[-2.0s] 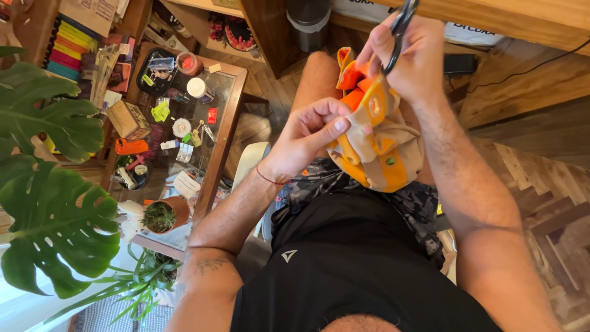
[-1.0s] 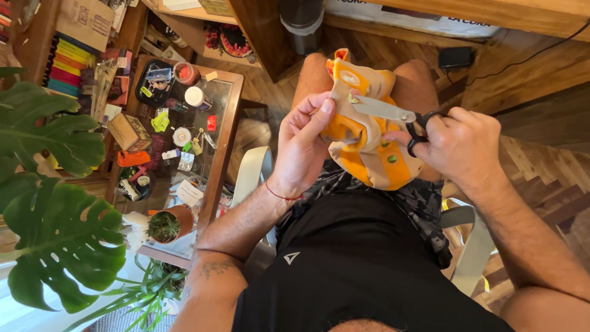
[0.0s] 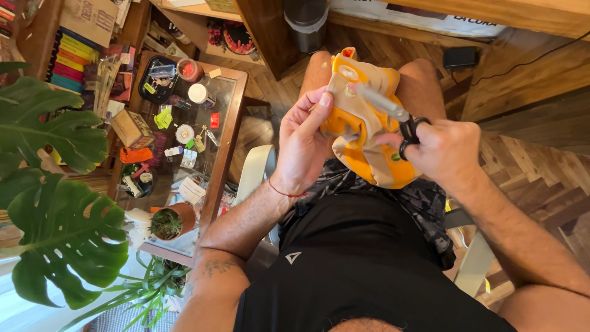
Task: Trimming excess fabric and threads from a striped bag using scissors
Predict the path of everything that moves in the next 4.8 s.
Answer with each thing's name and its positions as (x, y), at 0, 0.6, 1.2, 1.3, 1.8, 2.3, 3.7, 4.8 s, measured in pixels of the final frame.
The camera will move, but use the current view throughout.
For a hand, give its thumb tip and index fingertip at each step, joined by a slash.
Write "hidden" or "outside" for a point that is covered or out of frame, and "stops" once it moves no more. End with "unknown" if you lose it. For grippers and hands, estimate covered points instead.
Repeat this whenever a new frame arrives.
orange and beige striped bag: (369, 124) (382, 131) (370, 136) (374, 136) (381, 137) (375, 137) (372, 148) (369, 152)
black-handled scissors: (399, 115) (436, 132) (419, 165) (417, 163) (416, 165) (425, 169) (437, 163) (441, 166)
left hand: (326, 97)/(335, 94) (347, 118)/(352, 115) (359, 91)/(372, 92) (363, 85)/(378, 86) (369, 91)/(385, 92) (379, 114)/(384, 116) (388, 111)/(390, 118) (390, 121)/(386, 129)
right hand: (384, 139)/(426, 152) (459, 176)/(477, 176) (487, 186)/(455, 201) (488, 181)/(452, 200) (482, 180)/(453, 203) (474, 195)/(471, 199) (475, 191)/(487, 196) (480, 196)/(500, 197)

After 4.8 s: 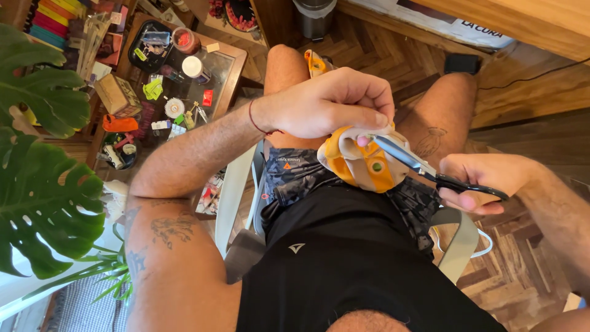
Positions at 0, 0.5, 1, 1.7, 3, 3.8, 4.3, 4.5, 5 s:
orange and beige striped bag: (361, 150) (360, 154) (356, 156) (358, 154) (381, 117) (395, 111) stops
black-handled scissors: (430, 172) (427, 173) (425, 175) (424, 175) (476, 50) (381, 152) (375, 159) (376, 157) (376, 155)
left hand: (387, 121)/(381, 128) (381, 131)/(377, 138) (366, 136)/(369, 146) (366, 137)/(362, 149) (341, 40)/(350, 46) (361, 49)/(368, 55) (359, 55)/(365, 60) (360, 56)/(361, 65) (360, 56)/(362, 66)
right hand: (463, 205)/(481, 207) (457, 208)/(495, 204) (454, 210)/(486, 202) (445, 211)/(492, 199) (474, 87)/(427, 123) (411, 194)/(383, 207) (403, 204)/(374, 213) (405, 201)/(375, 213) (405, 199)/(372, 211)

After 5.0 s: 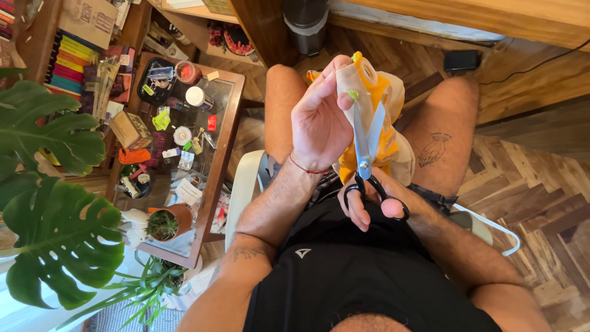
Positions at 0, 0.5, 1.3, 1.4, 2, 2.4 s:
orange and beige striped bag: (378, 125) (374, 125) (367, 138) (367, 139) (364, 144) (366, 148)
black-handled scissors: (364, 166) (363, 165) (378, 165) (379, 166) (397, 167) (403, 171)
left hand: (336, 77)/(340, 85) (333, 76)/(342, 77) (344, 87)/(353, 90) (346, 88)/(352, 93) (356, 94)/(363, 98) (364, 111)/(366, 120)
right hand: (393, 208)/(368, 221) (376, 206)/(370, 215) (387, 205)/(402, 216) (387, 206)/(405, 214) (414, 204)/(432, 211) (421, 210)/(452, 213)

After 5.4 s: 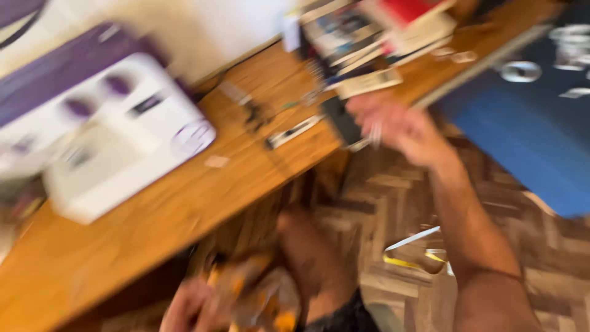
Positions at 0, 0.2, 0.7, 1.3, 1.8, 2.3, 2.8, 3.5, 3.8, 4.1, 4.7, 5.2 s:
silver metal grommet: (375, 136) (264, 312) outside hidden hidden hidden hidden hidden hidden hidden hidden hidden
right hand: (378, 128)/(373, 128) (260, 299)/(248, 308) outside outside outside outside outside outside outside outside outside outside

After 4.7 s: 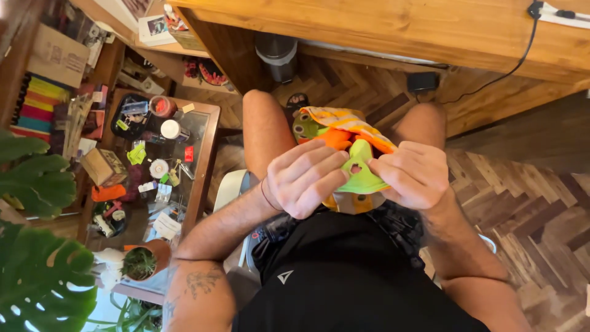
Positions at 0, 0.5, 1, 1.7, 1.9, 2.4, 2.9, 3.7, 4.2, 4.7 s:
orange and beige striped bag: (346, 157) (333, 153) (321, 153) (314, 151) (313, 151) (314, 150) (313, 147) (345, 157) (373, 143) (380, 152)
left hand: (344, 180)/(346, 176) (334, 180)/(339, 170) (326, 180)/(325, 177) (319, 173)/(324, 171) (311, 180)/(325, 176) (323, 180)/(327, 183) (317, 178)/(326, 173) (329, 130)/(335, 126) outside (400, 125)/(384, 136)
right hand: (369, 176)/(366, 168) (362, 188)/(365, 180) (345, 179)/(346, 169) (340, 177)/(340, 167) (341, 182)/(343, 172) (343, 181)/(345, 173) (344, 159)/(338, 157) (364, 119)/(358, 128) (410, 104)/(412, 116) (380, 112)/(396, 108)

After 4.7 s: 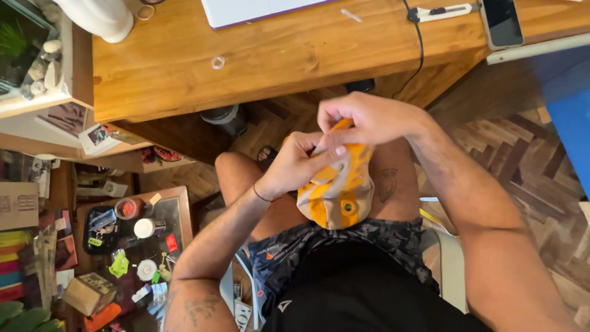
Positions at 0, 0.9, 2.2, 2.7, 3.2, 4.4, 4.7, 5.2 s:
orange and beige striped bag: (336, 183) (310, 163) (309, 188) (308, 191) (306, 189) (282, 206) (280, 208) (276, 213)
black-handled scissors: hidden outside (340, 227) (340, 237) (338, 236) (342, 231) (344, 229) (346, 227)
left hand: (343, 154)/(335, 167) (276, 127)/(294, 126) (271, 183)/(285, 192) (272, 191)/(283, 199) (276, 194)/(285, 199) (273, 199)/(280, 207) stops
right hand: (322, 148)/(334, 139) outside (387, 246)/(366, 269) (385, 258)/(371, 276) (377, 264)/(376, 272) (391, 249)/(388, 260) (391, 251)/(391, 256) (392, 252)/(393, 252)

